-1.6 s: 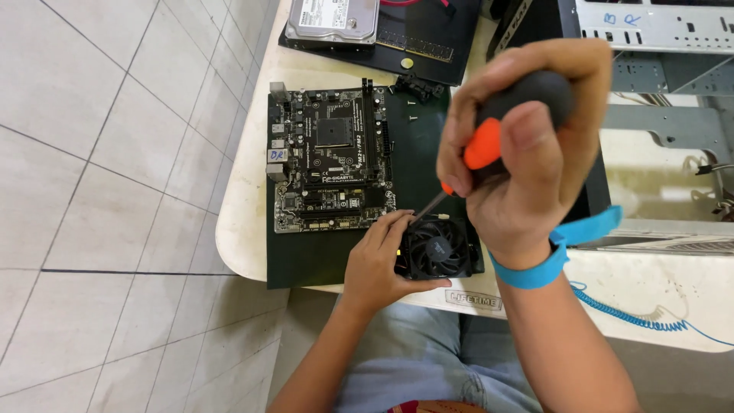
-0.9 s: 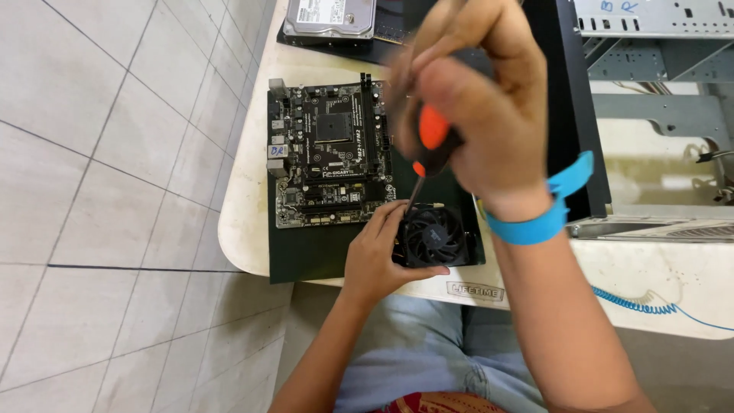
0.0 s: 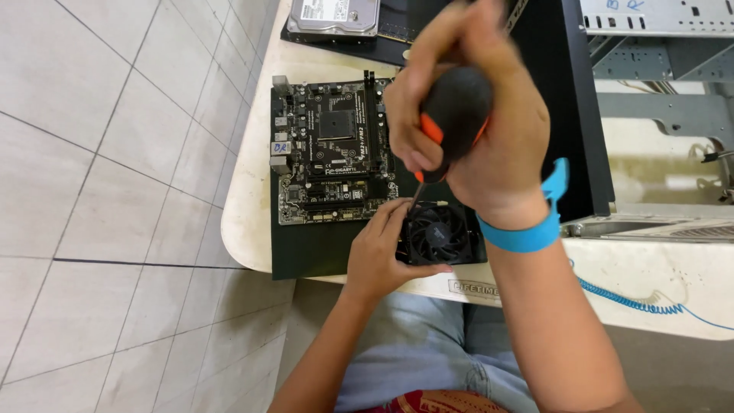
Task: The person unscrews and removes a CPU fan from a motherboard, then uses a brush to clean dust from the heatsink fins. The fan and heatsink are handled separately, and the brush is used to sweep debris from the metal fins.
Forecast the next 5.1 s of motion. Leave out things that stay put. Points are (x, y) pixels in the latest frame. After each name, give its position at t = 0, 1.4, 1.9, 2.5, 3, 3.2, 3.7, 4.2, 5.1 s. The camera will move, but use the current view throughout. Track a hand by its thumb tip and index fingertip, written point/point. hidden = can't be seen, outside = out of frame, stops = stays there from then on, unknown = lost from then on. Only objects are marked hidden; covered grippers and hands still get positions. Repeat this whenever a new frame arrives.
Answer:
black and orange screwdriver: (447, 128) (444, 97) (432, 98) (446, 104) (439, 104) (459, 114) (477, 110) (419, 116) (478, 170)
right hand: (492, 34)/(417, 94) (490, 25)/(398, 51) (478, 30)/(385, 37) (498, 62)/(462, 32) (488, 33)/(408, 43) (539, 72)/(423, 73) (575, 60)/(446, 62) (461, 45)/(372, 39) (546, 78)/(482, 85)

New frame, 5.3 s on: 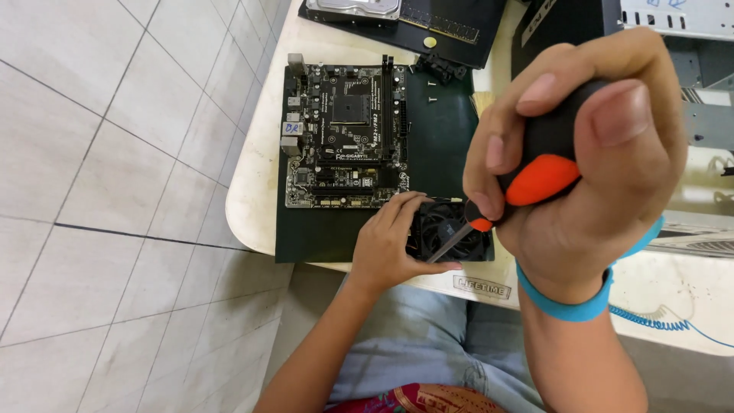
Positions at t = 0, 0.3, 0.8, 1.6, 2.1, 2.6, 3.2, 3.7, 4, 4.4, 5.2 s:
black and orange screwdriver: (537, 172) (526, 164) (492, 199) (481, 221) (522, 317) (528, 309) (546, 229) (551, 226) (520, 220) (568, 213) (595, 238)
black CPU fan: (451, 232) (451, 230) (445, 237) (428, 247) (435, 214) (438, 220) (448, 233) (446, 232) (429, 225) (452, 229) (459, 230)
left hand: (459, 268)/(426, 199) (463, 269)/(428, 200) (464, 267)/(426, 199) (467, 264)/(422, 166) (424, 227)/(430, 200) (439, 239)/(433, 203) (467, 270)/(434, 204) (465, 267)/(434, 202) (447, 251)/(431, 194) (467, 265)/(437, 200) (470, 270)/(434, 188)
right hand: (613, 83)/(537, 103) (590, 80)/(526, 97) (520, 164)/(469, 166) (560, 180)/(434, 209) (420, 342)/(468, 368) (578, 267)/(480, 362) (616, 267)/(565, 165) (548, 213)/(508, 200) (619, 239)/(474, 160) (658, 247)/(594, 155) (718, 249)/(690, 264)

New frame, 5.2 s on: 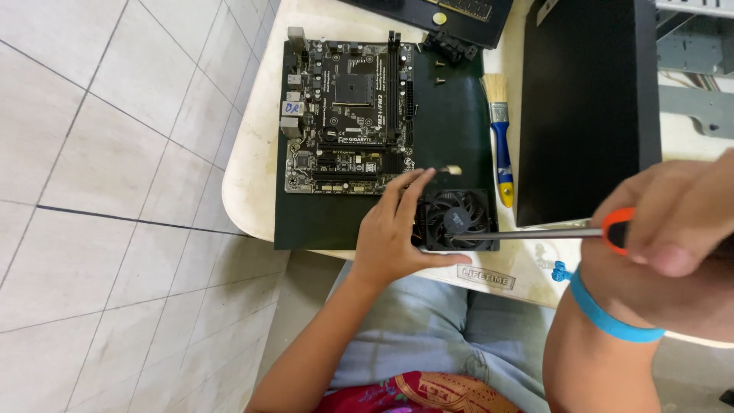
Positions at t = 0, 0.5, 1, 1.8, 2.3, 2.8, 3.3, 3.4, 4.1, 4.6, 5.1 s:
black and orange screwdriver: (602, 232) hidden hidden (595, 269) stops
small dark fan screw: hidden (455, 242) (498, 277) hidden hidden hidden hidden hidden hidden hidden hidden
left hand: (467, 260)/(432, 175) (459, 238)/(458, 229) (497, 286)/(519, 305) (386, 239)/(387, 258) (392, 224)/(396, 255) (446, 210)/(413, 230) (390, 183)/(380, 218) (386, 182)/(379, 214) (393, 185)/(381, 220) (401, 188)/(388, 224) (401, 190)/(387, 223)

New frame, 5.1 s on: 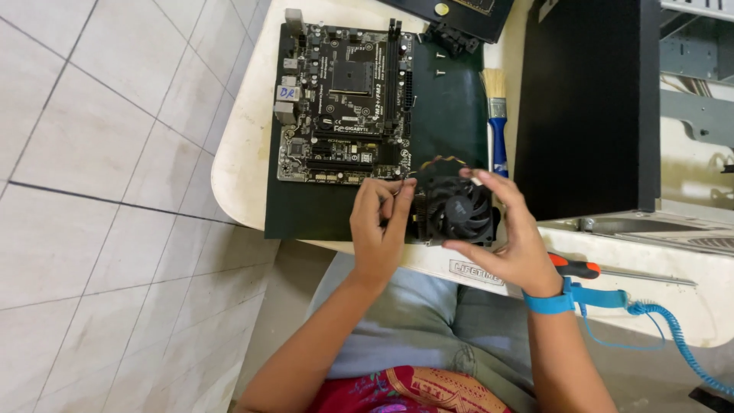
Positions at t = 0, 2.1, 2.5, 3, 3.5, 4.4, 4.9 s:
black and orange screwdriver: (596, 271) (661, 290) (634, 249) (667, 213) (686, 244) outside outside
black CPU fan: (458, 210) (463, 221) (463, 221) (463, 221) (468, 224) stops
left hand: (406, 187)/(390, 219) (412, 213)/(400, 231) (401, 203)/(399, 219) (467, 271)/(410, 231) (462, 264)/(416, 227) stops
right hand: (443, 245)/(478, 172) outside outside/(692, 237) (682, 198)/(653, 161) outside/(727, 185) outside outside

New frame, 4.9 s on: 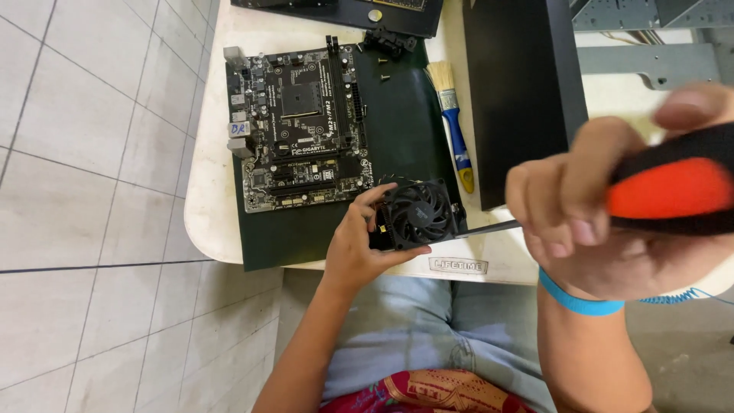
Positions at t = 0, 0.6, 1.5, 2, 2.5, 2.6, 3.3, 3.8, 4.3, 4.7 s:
black and orange screwdriver: (648, 192) (645, 260) (554, 234) (549, 238) (549, 241) (549, 240) (563, 241) stops
black CPU fan: (420, 213) (416, 209) (482, 239) (496, 247) (490, 242) (493, 242) (541, 297) (583, 323) (596, 328) (617, 323)
left hand: (424, 251)/(372, 227) (423, 246)/(369, 222) (488, 289)/(418, 250) (495, 291)/(438, 258) (495, 281)/(434, 261) (496, 281)/(437, 261) (531, 343)/(473, 301) (420, 286)/(438, 294) (490, 352)/(489, 312) (545, 353)/(548, 342)
right hand: (709, 209)/(665, 125) (696, 288)/(682, 295) (524, 248)/(527, 218) (511, 277)/(536, 225) (526, 254)/(536, 234) (527, 253)/(535, 233) (531, 341)/(577, 254) (565, 369)/(674, 290) (567, 379)/outside (571, 378)/outside

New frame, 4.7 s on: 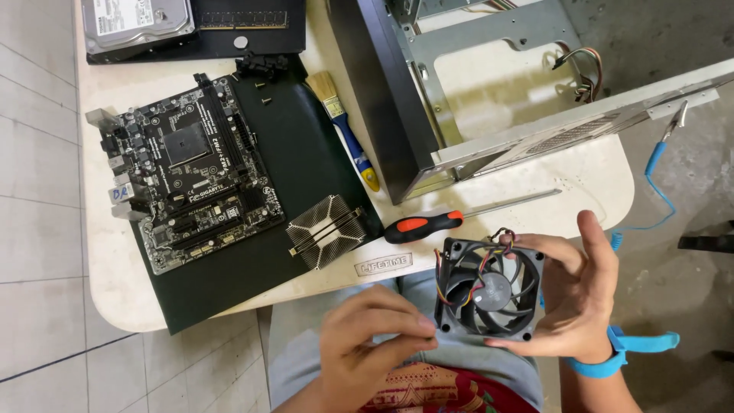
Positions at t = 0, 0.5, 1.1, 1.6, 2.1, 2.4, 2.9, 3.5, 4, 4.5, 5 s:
black and orange screwdriver: (458, 218) (458, 218) (458, 218) (458, 218) (458, 218) (458, 218) (458, 218) (458, 218) (458, 218) (460, 243) (409, 288)
black CPU fan: (491, 290) (486, 292) (485, 288) (486, 257) (482, 269) (487, 315) (482, 343) (575, 266) (607, 204) (597, 196) (531, 196)
left hand: (435, 339)/(430, 330) (430, 336)/(441, 328) (440, 346)/(427, 303) (438, 320)/(430, 299) (429, 310)/(425, 310) (424, 344)/(418, 337) (397, 340)/(409, 334) (393, 311)/(394, 334) (440, 287)/(430, 280) (453, 251)/(455, 241) (395, 314)/(393, 288)
right hand: (489, 347)/(589, 215) (484, 347)/(585, 218) (483, 345)/(582, 212) (503, 317)/(544, 182) (494, 336)/(555, 190) (493, 379)/(582, 239) (480, 411)/(581, 287) (561, 329)/(675, 247) (590, 225)/(638, 217) (579, 217)/(626, 213) (516, 222)/(553, 212)

